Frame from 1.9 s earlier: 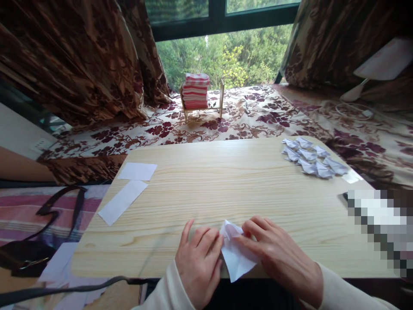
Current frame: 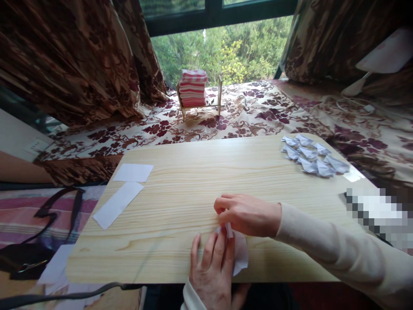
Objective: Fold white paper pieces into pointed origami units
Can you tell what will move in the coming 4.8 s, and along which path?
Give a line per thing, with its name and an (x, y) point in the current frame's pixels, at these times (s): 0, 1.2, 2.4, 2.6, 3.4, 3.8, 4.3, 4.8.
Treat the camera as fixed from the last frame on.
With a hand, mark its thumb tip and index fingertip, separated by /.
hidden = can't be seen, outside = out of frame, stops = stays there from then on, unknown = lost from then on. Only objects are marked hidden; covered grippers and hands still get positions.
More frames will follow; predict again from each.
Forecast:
left hand: (249, 277)/(234, 237) (245, 278)/(234, 239) (242, 278)/(234, 239) (242, 279)/(233, 241) (247, 284)/(229, 240) (246, 284)/(230, 242) (242, 282)/(229, 243) (239, 279)/(229, 242)
right hand: (227, 222)/(228, 230) (239, 236)/(228, 240) (238, 236)/(231, 241) (235, 237)/(226, 239) (239, 239)/(225, 237) (241, 238)/(225, 234) (237, 240)/(229, 242) (238, 240)/(230, 243)

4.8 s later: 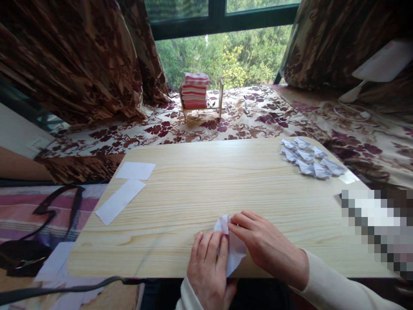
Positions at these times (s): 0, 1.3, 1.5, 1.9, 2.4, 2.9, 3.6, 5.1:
partly folded white origami paper: (231, 243) (229, 241) (228, 240) (227, 240) (226, 238) (226, 238) (224, 233) (227, 239)
left hand: (238, 273)/(229, 237) (238, 269)/(228, 233) (240, 271)/(228, 234) (228, 261)/(226, 236) (217, 247)/(225, 234) (218, 248)/(225, 235) (219, 240)/(224, 235) (233, 277)/(226, 239)
right hand: (237, 236)/(229, 239) (239, 234)/(224, 228) (242, 224)/(225, 223) (228, 214)/(220, 220) (218, 214)/(224, 219) (218, 211)/(223, 215) (229, 228)/(225, 233) (232, 235)/(220, 232)

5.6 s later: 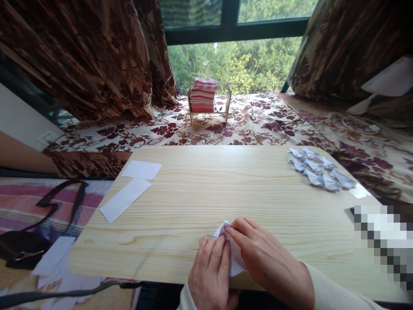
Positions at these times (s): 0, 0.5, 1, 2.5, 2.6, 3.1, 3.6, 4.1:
left hand: (240, 283)/(230, 245) (242, 281)/(233, 244) (245, 281)/(235, 242) (242, 276)/(237, 245) (243, 276)/(238, 245) (246, 282)/(238, 247) stops
right hand: (237, 247)/(224, 241) (245, 249)/(222, 236) (244, 243)/(226, 237) (237, 245)/(229, 240) (240, 244)/(231, 240) (243, 248)/(234, 244) (231, 229)/(231, 233) (228, 233)/(226, 234)

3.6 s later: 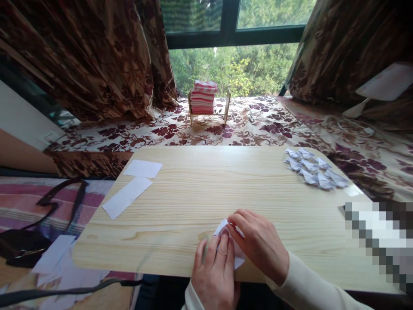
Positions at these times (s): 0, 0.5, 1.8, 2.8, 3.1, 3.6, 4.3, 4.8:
left hand: (237, 268)/(234, 241) (236, 266)/(233, 241) (234, 264)/(234, 242) (230, 263)/(235, 242) (230, 260)/(236, 242) (229, 259)/(234, 243) (228, 260)/(234, 241) (230, 251)/(236, 239)
right hand: (229, 224)/(230, 228) (226, 228)/(225, 229) (228, 235)/(223, 228) (227, 226)/(224, 226) (230, 227)/(231, 229) (227, 224)/(231, 232) (234, 228)/(235, 234) (233, 227)/(234, 233)

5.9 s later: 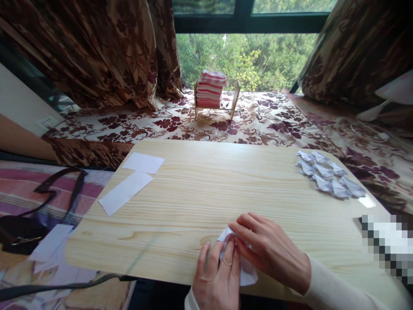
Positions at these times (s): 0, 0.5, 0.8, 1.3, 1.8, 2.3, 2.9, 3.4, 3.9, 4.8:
left hand: (232, 262)/(241, 250) (232, 265)/(243, 249) (234, 268)/(242, 250) (236, 272)/(241, 250) (234, 267)/(240, 249) (235, 268)/(242, 250) (236, 273)/(242, 250) (237, 275)/(241, 249) (237, 275)/(242, 250) (227, 240)/(231, 229)
right hand: (237, 237)/(232, 236) (240, 241)/(231, 237) (240, 243)/(233, 238) (236, 235)/(227, 236) (235, 239)/(227, 235) (236, 237)/(226, 234) (242, 237)/(229, 234) (244, 237)/(230, 231) (244, 244)/(232, 236) (246, 247)/(236, 239)

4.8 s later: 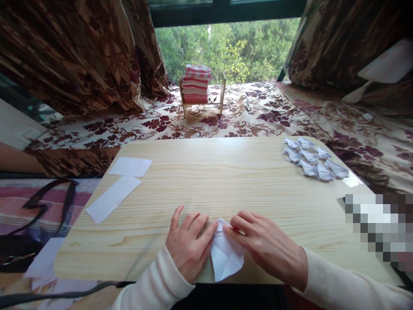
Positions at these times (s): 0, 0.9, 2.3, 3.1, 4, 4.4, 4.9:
partly folded white origami paper: (226, 250) (226, 251) (242, 267) (223, 228) (222, 232) (221, 234) (219, 236)
left hand: (214, 236)/(219, 224) (215, 243)/(220, 231) (214, 273)/(228, 255) (229, 283)/(228, 251) (215, 285)/(221, 257) (207, 234)/(206, 213) (207, 228)/(210, 208)
right hand: (234, 240)/(225, 233) (231, 236)/(218, 224) (258, 216)/(233, 206) (243, 256)/(224, 242) (248, 219)/(236, 217) (238, 228)/(241, 236) (229, 228)/(228, 226)

